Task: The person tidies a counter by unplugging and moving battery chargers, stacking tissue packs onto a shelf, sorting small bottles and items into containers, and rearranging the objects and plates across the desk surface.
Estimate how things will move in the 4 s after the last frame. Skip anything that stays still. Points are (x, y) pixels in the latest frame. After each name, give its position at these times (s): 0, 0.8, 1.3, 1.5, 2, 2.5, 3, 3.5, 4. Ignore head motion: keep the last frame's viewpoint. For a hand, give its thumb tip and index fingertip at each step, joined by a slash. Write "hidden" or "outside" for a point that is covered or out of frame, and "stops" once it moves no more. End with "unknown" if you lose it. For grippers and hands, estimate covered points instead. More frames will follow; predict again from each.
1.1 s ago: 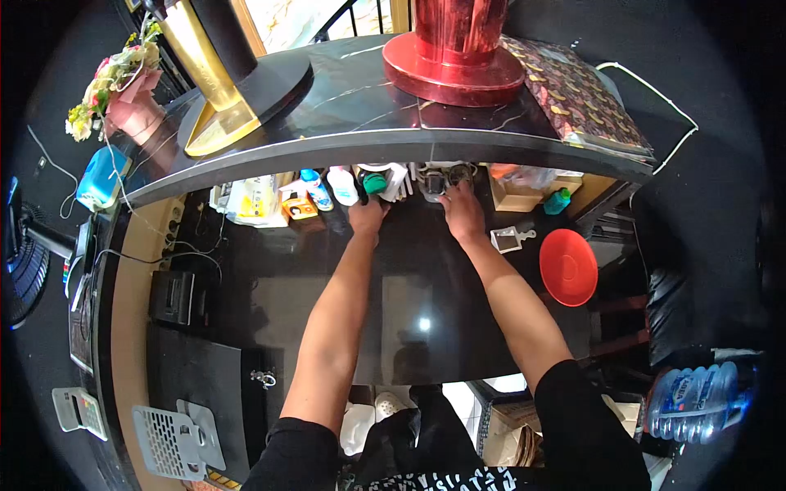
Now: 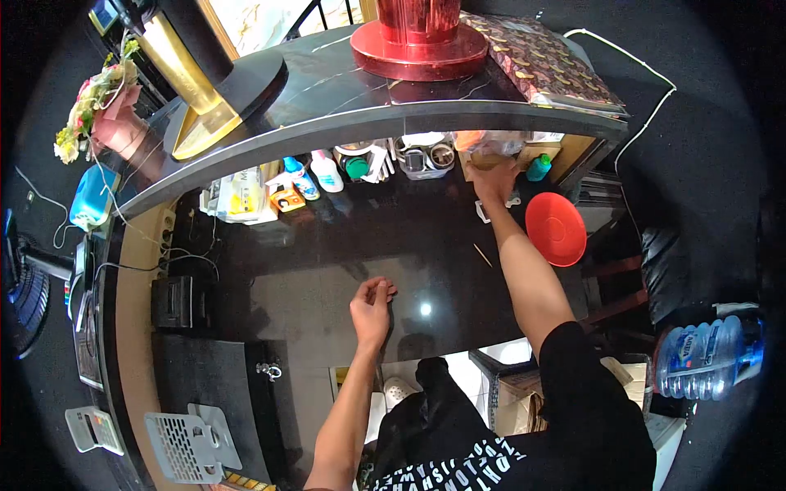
small white hand mirror: (484, 210) (484, 210) (498, 208) (495, 210) (459, 233) (405, 150) (401, 152) hidden hidden
left hand: (383, 282)/(385, 280) (407, 278)/(409, 275) (497, 226)/(489, 201) (494, 226)/(482, 201) (450, 232)/(450, 220) (364, 262)/(361, 258) (389, 285)/(387, 281) (483, 260)/(483, 256) (519, 227)/(521, 230)
right hand: (467, 163)/(512, 157) (513, 146)/(541, 136) (595, 269)/(598, 267) (591, 280)/(593, 279) (483, 239)/(487, 221) (407, 159)/(405, 166) (397, 157)/(411, 144) (596, 245)/(600, 244) (583, 250)/(573, 247)

